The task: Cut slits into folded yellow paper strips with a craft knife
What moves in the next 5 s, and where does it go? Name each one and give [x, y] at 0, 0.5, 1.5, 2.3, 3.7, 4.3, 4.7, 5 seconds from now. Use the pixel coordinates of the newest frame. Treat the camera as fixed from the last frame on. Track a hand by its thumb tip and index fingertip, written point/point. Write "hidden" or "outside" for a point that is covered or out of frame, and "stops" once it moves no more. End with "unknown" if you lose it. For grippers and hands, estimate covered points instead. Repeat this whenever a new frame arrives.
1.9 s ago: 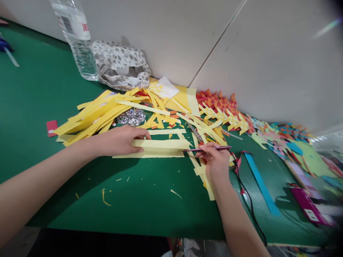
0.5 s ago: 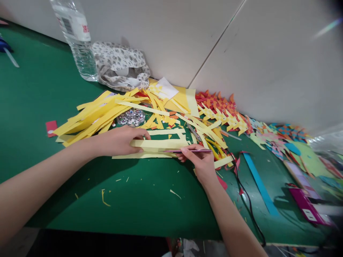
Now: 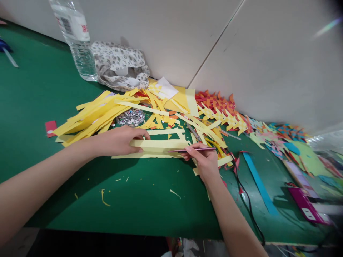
purple craft knife: [194, 150] [204, 149] [188, 151] [197, 150] [180, 148] [186, 147] [191, 144] [191, 146]
wide folded pale yellow paper: [154, 148] [154, 148] [154, 149] [155, 148] [146, 174] [155, 154] [150, 146] [144, 138]
narrow pale yellow paper strip: hidden hidden hidden hidden [165, 137] [169, 137] [173, 138] [176, 139]
left hand: [143, 150]/[147, 142] [143, 150]/[147, 142] [142, 149]/[147, 143] [143, 149]/[147, 143] [162, 142]/[157, 131] [164, 148]/[159, 132] [160, 144]/[153, 130] [155, 136]/[138, 103]
right hand: [185, 147]/[186, 150] [196, 145]/[197, 148] [181, 148]/[180, 150] [188, 147]/[188, 150] [157, 149]/[175, 150] [165, 144]/[182, 148] [169, 141]/[185, 146] [168, 142]/[184, 146]

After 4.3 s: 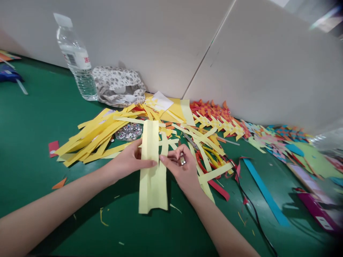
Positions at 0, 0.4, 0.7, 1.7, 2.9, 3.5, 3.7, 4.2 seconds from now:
purple craft knife: [182, 158] [186, 155] [186, 157] [181, 159] [186, 157] [191, 152] [193, 150] [191, 153]
wide folded pale yellow paper: [152, 167] [147, 160] [141, 152] [152, 171] [156, 171] [167, 164] [172, 164] [157, 144]
narrow pale yellow paper strip: [165, 150] [169, 151] [171, 152] [158, 141] [161, 144] [172, 139] [174, 135] [182, 133]
left hand: [160, 161]/[155, 145] [156, 157]/[150, 144] [151, 149]/[134, 119] [155, 156]/[155, 158] [147, 140]/[146, 144] [157, 156]/[155, 158] [161, 164]/[159, 149] [163, 164]/[165, 150]
right hand: [161, 157]/[178, 160] [164, 154]/[180, 157] [164, 155]/[180, 158] [160, 157]/[178, 167] [165, 154]/[181, 161] [173, 156]/[189, 156] [174, 156]/[191, 155] [168, 158]/[185, 158]

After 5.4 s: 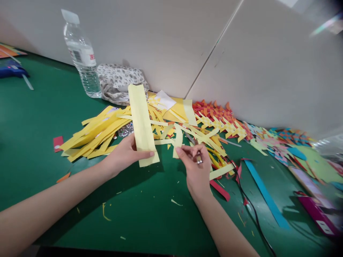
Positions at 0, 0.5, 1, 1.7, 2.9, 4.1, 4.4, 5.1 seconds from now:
purple craft knife: [197, 153] [187, 151] [202, 150] [177, 156] [169, 163] [172, 159] [167, 165] [168, 165]
wide folded pale yellow paper: [142, 126] [159, 145] [157, 148] [159, 164] [159, 157] [158, 159] stops
narrow pale yellow paper strip: [178, 140] [198, 144] stops
left hand: [157, 153]/[152, 139] [162, 174]/[163, 155] [153, 150]/[153, 144] [154, 161]/[160, 160] [142, 183]/[159, 162] [142, 182]/[157, 162] stops
right hand: [178, 148]/[192, 156] [167, 155]/[182, 157] [214, 148]/[196, 154] [174, 160]/[174, 155] [147, 176]/[159, 173] [153, 167]/[163, 168] [147, 176]/[158, 175] [148, 177]/[159, 174]

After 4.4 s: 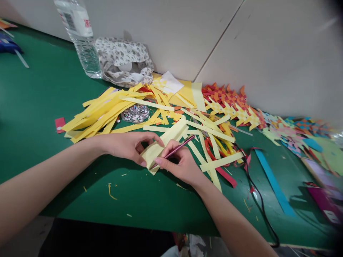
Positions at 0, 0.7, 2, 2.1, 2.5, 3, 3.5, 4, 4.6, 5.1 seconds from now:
purple craft knife: [175, 150] [176, 150] [175, 150] [175, 150] [176, 150] [176, 149] [178, 147] [177, 148] [181, 143] [177, 146]
left hand: [148, 166]/[164, 147] [146, 165]/[163, 147] [146, 166]/[163, 147] [147, 166]/[163, 147] [146, 166]/[163, 147] [146, 166]/[162, 147] [147, 166]/[163, 146] [153, 172]/[162, 148] [151, 169]/[161, 148] [150, 169]/[162, 147]
right hand: [154, 161]/[165, 160] [154, 161]/[166, 159] [154, 163]/[165, 160] [154, 162]/[166, 159] [154, 161]/[167, 158] [156, 160]/[167, 157] [157, 157]/[169, 156] [155, 159]/[167, 156] [160, 152]/[173, 150] [155, 159]/[168, 155]

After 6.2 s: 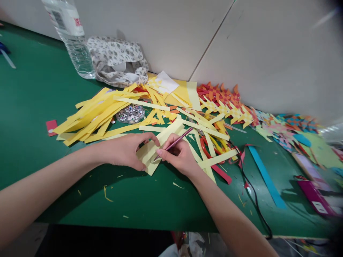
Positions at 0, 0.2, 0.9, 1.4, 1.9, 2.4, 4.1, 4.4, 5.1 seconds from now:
purple craft knife: [175, 143] [172, 146] [176, 141] [183, 135] [174, 144] [181, 136] hidden hidden [217, 190]
right hand: [153, 155]/[167, 151] [152, 158]/[165, 153] [156, 151]/[169, 148] [164, 143]/[175, 142] [153, 157]/[166, 152] [163, 144]/[173, 143] unknown

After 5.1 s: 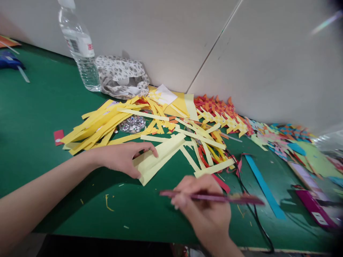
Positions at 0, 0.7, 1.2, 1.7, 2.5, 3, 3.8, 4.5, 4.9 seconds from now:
purple craft knife: [212, 198] [179, 153] [177, 151] [169, 154] [174, 153] [187, 150] [181, 152] [194, 147] [209, 146]
wide folded pale yellow paper: [159, 157] [156, 152] [155, 152] [155, 153] [156, 153] [158, 153] [158, 152] [157, 147] [157, 143]
left hand: [141, 179]/[155, 157] [135, 158]/[152, 143] [131, 158]/[148, 152] [134, 160]/[147, 155] [134, 161]/[147, 155] [134, 161]/[147, 155] [144, 159]/[153, 151] [146, 150]/[154, 144] [147, 142]/[150, 138]
right hand: [176, 204]/[179, 197] [165, 152]/[167, 153] [176, 146]/[176, 151] [162, 153]/[166, 156] [167, 151]/[171, 155] [180, 148]/[184, 152] [174, 151]/[177, 153] [190, 143]/[192, 148] [209, 138]/[209, 144]

